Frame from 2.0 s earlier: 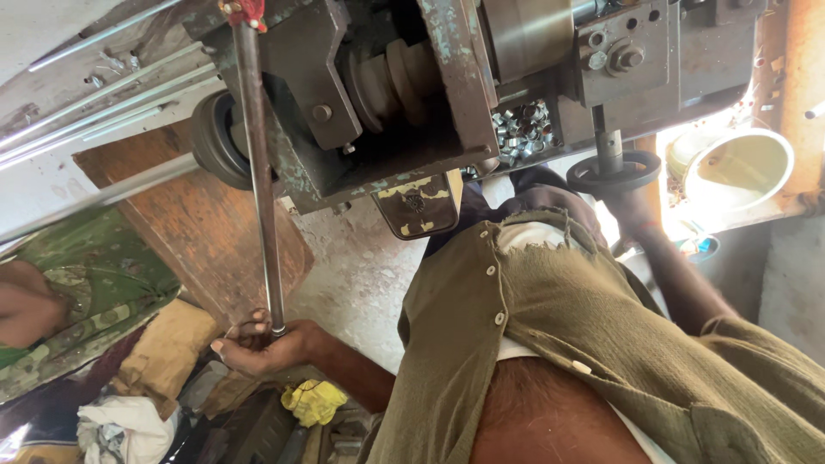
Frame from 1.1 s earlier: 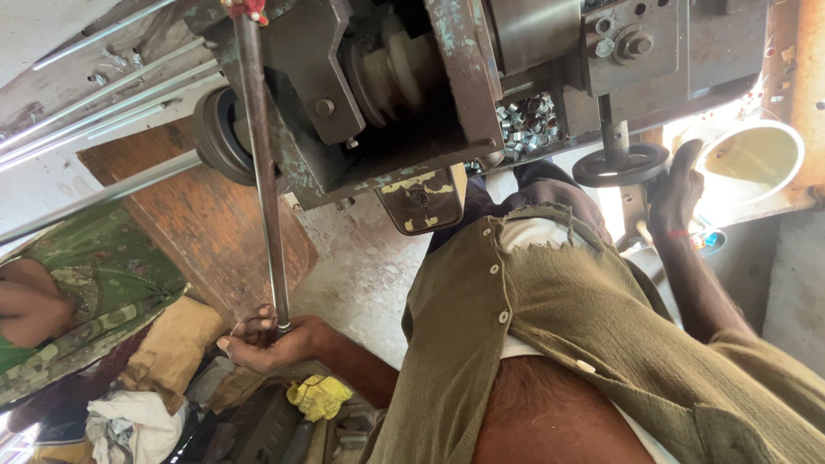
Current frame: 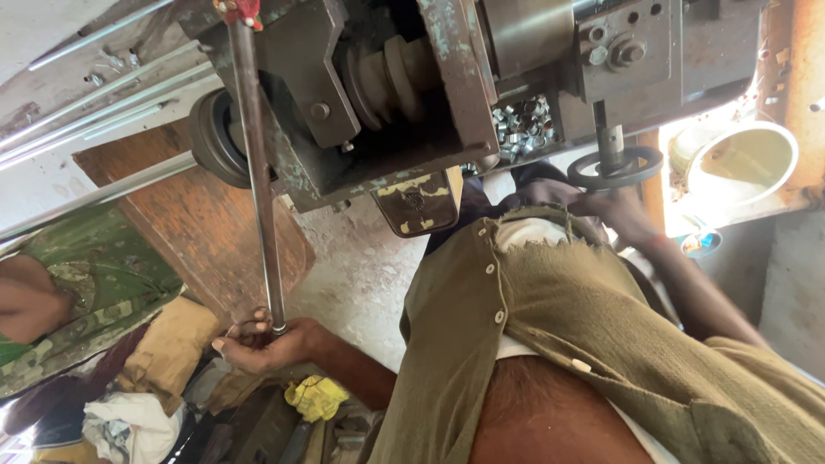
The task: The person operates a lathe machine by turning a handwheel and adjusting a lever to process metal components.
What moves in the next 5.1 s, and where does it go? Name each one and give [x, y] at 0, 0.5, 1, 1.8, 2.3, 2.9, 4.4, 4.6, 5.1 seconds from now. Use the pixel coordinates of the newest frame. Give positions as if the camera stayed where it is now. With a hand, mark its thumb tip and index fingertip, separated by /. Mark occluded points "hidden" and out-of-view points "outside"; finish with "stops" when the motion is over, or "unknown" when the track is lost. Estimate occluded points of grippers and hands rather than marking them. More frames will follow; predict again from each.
left hand: [213, 346]/[238, 330] [217, 347]/[242, 327] [231, 347]/[233, 327] [217, 350]/[246, 334] [214, 347]/[239, 326] [214, 348]/[240, 327] [234, 353]/[257, 330] [222, 348]/[238, 326] [244, 330]/[224, 327]
right hand: [582, 196]/[590, 169] [598, 190]/[605, 191] [691, 143]/[640, 174] [605, 205]/[593, 210] [588, 199]/[586, 185] [681, 154]/[633, 160] [611, 166]/[609, 168] [588, 192]/[582, 190] [617, 180]/[611, 187]

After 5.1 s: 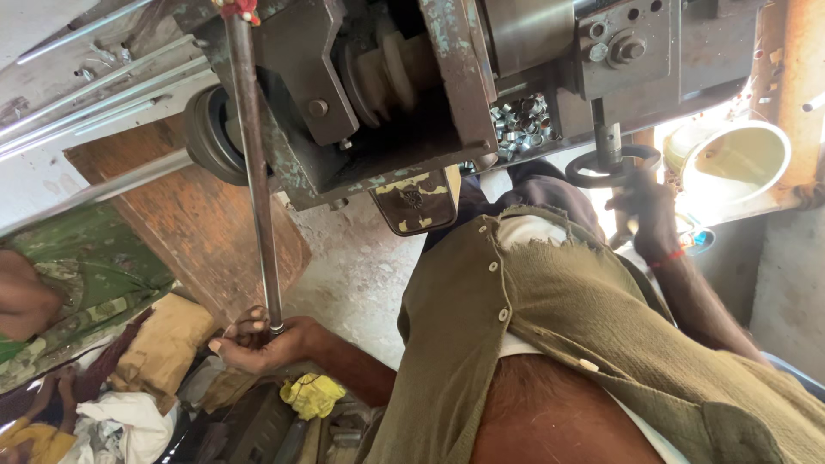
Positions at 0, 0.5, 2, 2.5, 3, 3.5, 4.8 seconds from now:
left hand: [239, 334]/[218, 330] [209, 349]/[236, 330] [211, 351]/[237, 332] [213, 353]/[234, 332] [210, 353]/[239, 335] [218, 351]/[237, 333] [241, 335]/[218, 344]
right hand: [613, 179]/[607, 185] [687, 142]/[631, 160] [621, 173]/[609, 168] [696, 148]/[632, 157] [682, 148]/[630, 162] [620, 179]/[607, 184] [690, 145]/[630, 158]

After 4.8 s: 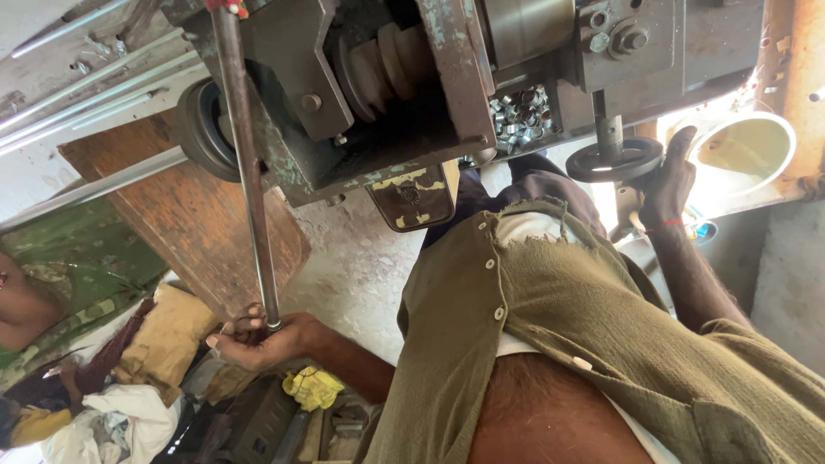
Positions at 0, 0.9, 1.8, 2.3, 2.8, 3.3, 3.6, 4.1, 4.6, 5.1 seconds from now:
long steel lever with red cloth tie: [250, 169] [253, 168] [251, 169] [252, 169] [250, 169] [248, 164] [249, 162] [256, 167] [270, 169] [257, 172]
left hand: [241, 327]/[217, 336] [250, 312]/[219, 337] [242, 320]/[217, 333] [248, 310]/[217, 333] [246, 312]/[218, 336] [245, 314]/[222, 329] [234, 327]/[210, 332] [251, 308]/[219, 336] [276, 320]/[252, 336] [215, 341]/[236, 331]
right hand: [700, 134]/[638, 148] [621, 156]/[617, 152] [623, 168]/[612, 162] [699, 136]/[641, 147] [708, 129]/[645, 148] [629, 159]/[624, 146] [577, 182]/[587, 191] [564, 194]/[561, 183] [568, 175]/[571, 175] [639, 170]/[628, 160]

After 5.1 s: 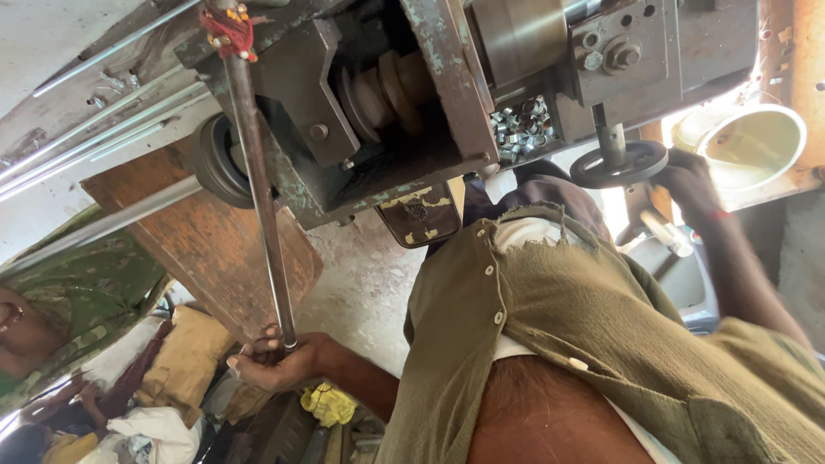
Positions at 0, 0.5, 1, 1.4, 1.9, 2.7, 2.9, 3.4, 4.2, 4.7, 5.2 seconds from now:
left hand: [230, 363]/[250, 352] [234, 364]/[257, 344] [235, 364]/[261, 346] [239, 363]/[256, 347] [234, 364]/[253, 347] [247, 364]/[258, 349] [243, 368]/[263, 353] [264, 346]/[246, 358] [246, 362]/[254, 352] [268, 345]/[254, 354] [260, 343]/[234, 362]
right hand: [637, 171]/[626, 161] [704, 136]/[644, 151] [697, 128]/[654, 163] [610, 171]/[605, 181] [590, 199]/[579, 204] [591, 181]/[588, 178] [638, 173]/[616, 184] [702, 133]/[662, 177] [619, 164]/[623, 156] [601, 170]/[605, 158] [596, 176]/[593, 161]

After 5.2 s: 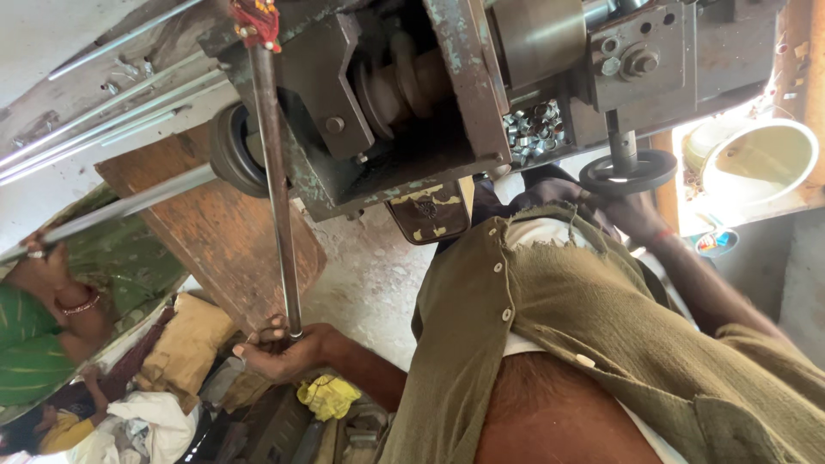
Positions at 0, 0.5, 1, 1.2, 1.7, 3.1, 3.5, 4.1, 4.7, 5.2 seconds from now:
left hand: [262, 328]/[236, 345] [238, 352]/[260, 330] [266, 323]/[247, 342] [271, 321]/[247, 342] [278, 321]/[248, 352] [235, 353]/[261, 336] [232, 349]/[263, 331] [241, 356]/[271, 343] [238, 354]/[260, 334] [242, 330]/[248, 326]
right hand: [602, 183]/[600, 168] [716, 145]/[658, 176] [624, 183]/[630, 188] [591, 177]/[588, 183] [610, 184]/[611, 176] [709, 143]/[649, 164] [584, 187]/[586, 199] [603, 175]/[603, 176] [577, 190]/[581, 194] [590, 188]/[587, 183]

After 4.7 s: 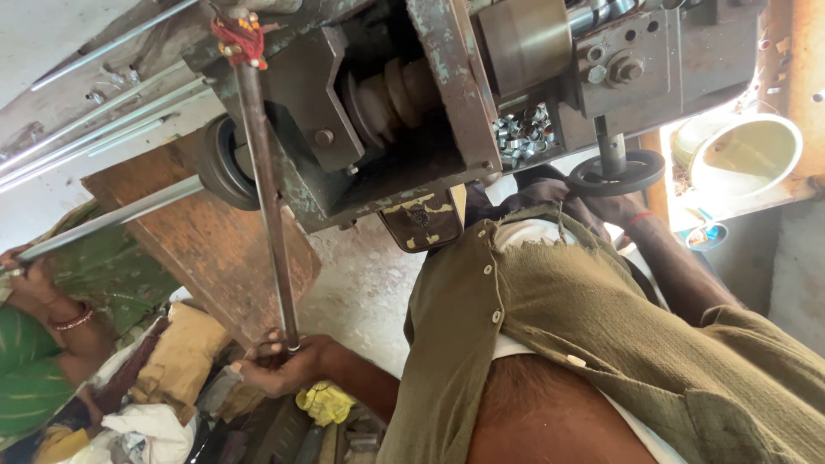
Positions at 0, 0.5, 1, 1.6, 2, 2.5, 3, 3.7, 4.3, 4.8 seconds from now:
long steel lever with red cloth tie: [269, 204] [260, 207] [264, 202] [264, 208] [269, 205] [290, 205] [309, 196] [324, 210] [325, 216] [330, 224]
black lathe handwheel: [616, 173] [609, 173] [615, 171] [615, 171] [617, 177] [608, 175] [597, 183] stops
left hand: [238, 372]/[259, 350] [242, 349]/[247, 343] [238, 359]/[257, 340] [236, 369]/[257, 344] [235, 366]/[260, 355] [290, 354]/[301, 343] [361, 318]/[349, 300] [364, 318]/[355, 303] stops
right hand: [570, 192]/[573, 196] [582, 192]/[579, 186] [696, 146]/[637, 168] [583, 193]/[581, 190] [596, 207]/[584, 195] [601, 200]/[582, 194] [655, 142]/[687, 77] [658, 22]/outside outside outside

